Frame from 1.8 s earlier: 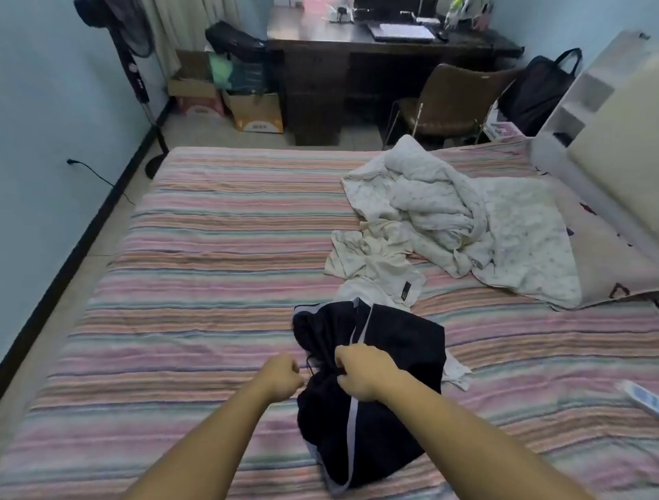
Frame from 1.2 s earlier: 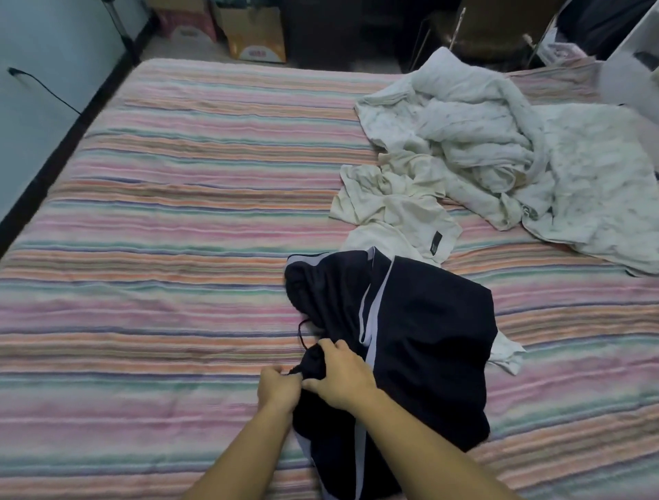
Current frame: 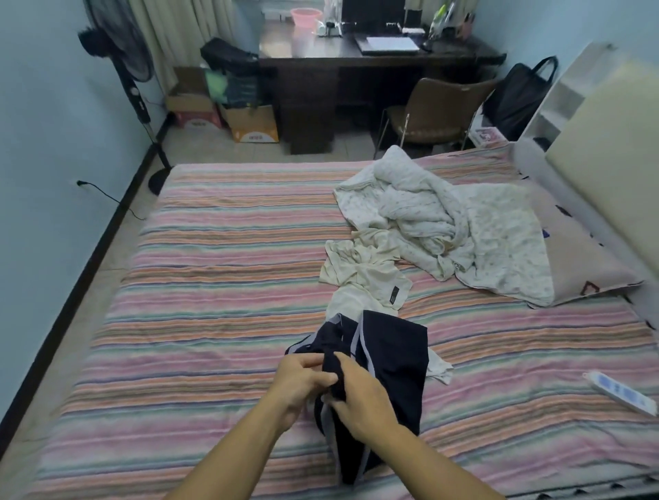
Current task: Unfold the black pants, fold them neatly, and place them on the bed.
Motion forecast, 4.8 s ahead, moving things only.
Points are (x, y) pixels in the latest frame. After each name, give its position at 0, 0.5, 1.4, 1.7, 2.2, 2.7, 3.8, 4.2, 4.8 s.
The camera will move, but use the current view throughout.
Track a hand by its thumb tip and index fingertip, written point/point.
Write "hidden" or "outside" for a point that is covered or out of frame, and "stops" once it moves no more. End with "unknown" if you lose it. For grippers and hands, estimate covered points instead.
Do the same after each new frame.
black pants with gray side stripe: (371, 376) (364, 370) (364, 344) (365, 347) (349, 337) (351, 322) (320, 279) (293, 236) (248, 179)
left hand: (332, 388)/(342, 367) (333, 390)/(292, 318) (271, 311)/(290, 310) (273, 385)/(266, 295) (205, 275)/(217, 237) (187, 193)/(189, 171) (21, 37)/(56, 30) unknown
right hand: (325, 390)/(334, 346) (358, 316)/(359, 318) (455, 198)/(439, 185) (476, 182)/(458, 178) (512, 153)/(478, 131) (522, 179)/(490, 145) (550, 144)/outside outside outside

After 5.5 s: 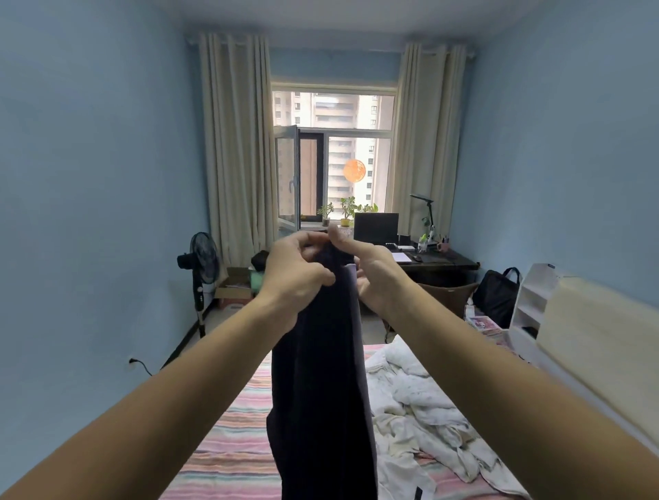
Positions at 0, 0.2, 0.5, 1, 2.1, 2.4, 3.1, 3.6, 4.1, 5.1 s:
black pants with gray side stripe: (321, 387) (323, 382) (325, 375) (319, 346) (266, 315) (251, 301) (240, 323) (234, 356) (242, 323) (237, 345)
left hand: (334, 281)/(337, 240) (317, 289)/(358, 247) (326, 274)/(345, 242) (301, 266)/(310, 249) (252, 180)/(252, 169) (244, 175)/(245, 165) (228, 213)/(229, 201) (220, 241)/(226, 226) (228, 224)/(232, 211) (221, 274)/(227, 260)
right hand: (330, 230)/(321, 248) (333, 237)/(326, 248) (342, 249)/(338, 245) (353, 193)/(341, 192) (304, 164)/(303, 157) (294, 162)/(295, 157) (267, 194)/(267, 189) (267, 216)/(268, 213) (269, 203)/(271, 200) (265, 255)/(263, 255)

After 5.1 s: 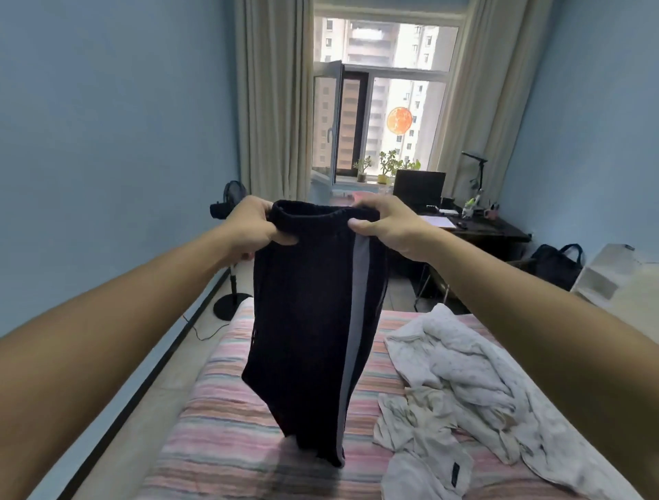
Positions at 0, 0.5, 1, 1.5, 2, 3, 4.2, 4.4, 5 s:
black pants with gray side stripe: (314, 335) (322, 451) outside outside outside outside outside outside outside
left hand: (295, 244)/(303, 226) (303, 416)/(308, 402) outside outside (299, 461)/(304, 445) (294, 481)/(282, 465) outside outside outside
right hand: (350, 222)/(345, 221) (371, 381)/(366, 377) outside outside (339, 441)/(339, 443) (332, 465)/(346, 457) outside outside outside

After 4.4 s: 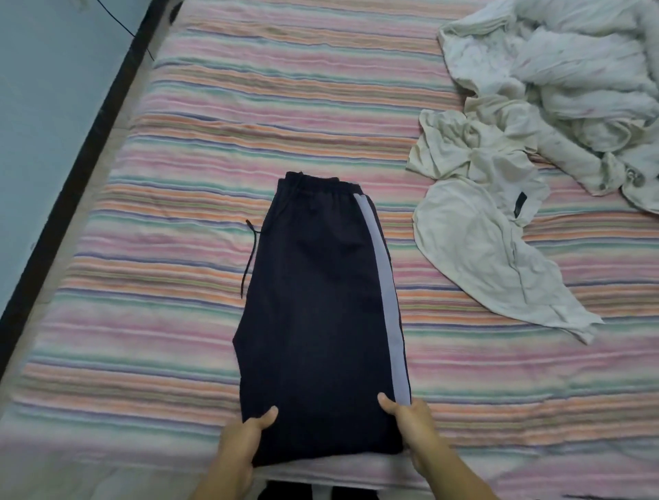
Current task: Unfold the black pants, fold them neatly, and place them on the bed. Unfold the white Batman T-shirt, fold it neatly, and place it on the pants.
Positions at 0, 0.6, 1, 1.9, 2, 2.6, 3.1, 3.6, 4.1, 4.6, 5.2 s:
black pants with gray side stripe: (321, 325) (320, 309) (323, 284) (325, 282) (315, 281) (156, 285) (163, 294) (170, 274) stops
left hand: (285, 414)/(273, 417) (255, 356)/(255, 351) (257, 216)/(271, 216) (296, 254)/(287, 252) (285, 253)/(275, 249) (83, 252)/(76, 242) (166, 295)/(156, 253) (253, 272)/(253, 227) (501, 282)/(471, 241) (521, 312)/(495, 286) (544, 305)/(522, 303)
right hand: (374, 400)/(379, 405) (384, 356)/(375, 355) (385, 231)/(373, 234) (340, 255)/(342, 262) (331, 256)/(335, 260) (156, 256)/(171, 259) (168, 298)/(172, 263) (286, 261)/(295, 235) (547, 287)/(544, 262) (563, 319)/(569, 307) (549, 319)/(541, 322)

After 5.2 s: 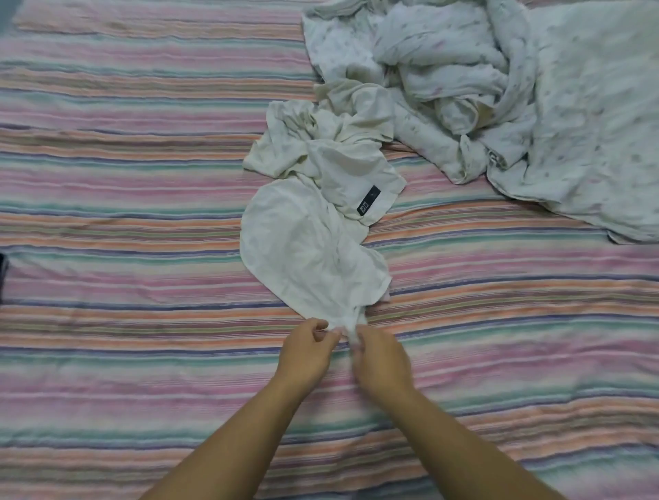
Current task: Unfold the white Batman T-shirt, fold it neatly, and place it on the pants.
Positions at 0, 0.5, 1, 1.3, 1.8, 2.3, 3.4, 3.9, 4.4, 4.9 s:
white Batman T-shirt: (314, 258) (296, 291) (235, 343) (195, 367) (194, 358) (193, 351) (264, 370) (268, 373) (220, 339) outside
left hand: (339, 325)/(329, 321) (251, 340)/(257, 347) (141, 458)/(146, 458) (1, 477)/(1, 487) unknown
right hand: (359, 338)/(353, 342) (265, 432)/(260, 406) (295, 360)/(296, 373) (271, 320)/(270, 334) (257, 327)/(274, 289) (297, 306)/(334, 262) (403, 307)/(403, 289) (344, 312)/(344, 311) (334, 193)/(368, 211) unknown

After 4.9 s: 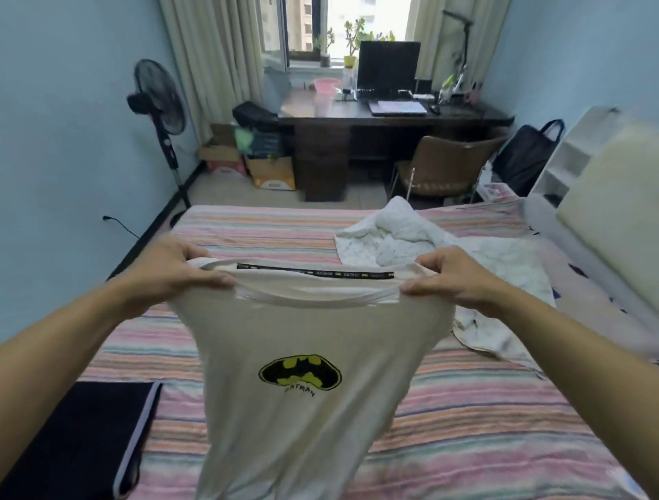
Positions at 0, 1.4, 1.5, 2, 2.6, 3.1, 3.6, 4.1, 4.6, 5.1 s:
white Batman T-shirt: (304, 381) (235, 295) (234, 289) (228, 289) outside (286, 494) (295, 454) (301, 463) (303, 463) (305, 470)
left hand: (240, 285)/(228, 282) (95, 105)/(97, 123) (98, 86)/(110, 114) (59, 125)/(78, 143) (62, 491)/(100, 473) (194, 466)/(199, 463) (230, 434)/(228, 443) (245, 405)/(242, 414) (247, 490)/outside outside
right hand: (397, 286)/(430, 288) (369, 107)/(380, 142) (366, 98)/(375, 131) (392, 128)/(394, 169) (411, 392)/(459, 429) (385, 425)/(415, 438) (358, 400)/(372, 403) (342, 379)/(343, 383) (360, 475)/(394, 487) outside

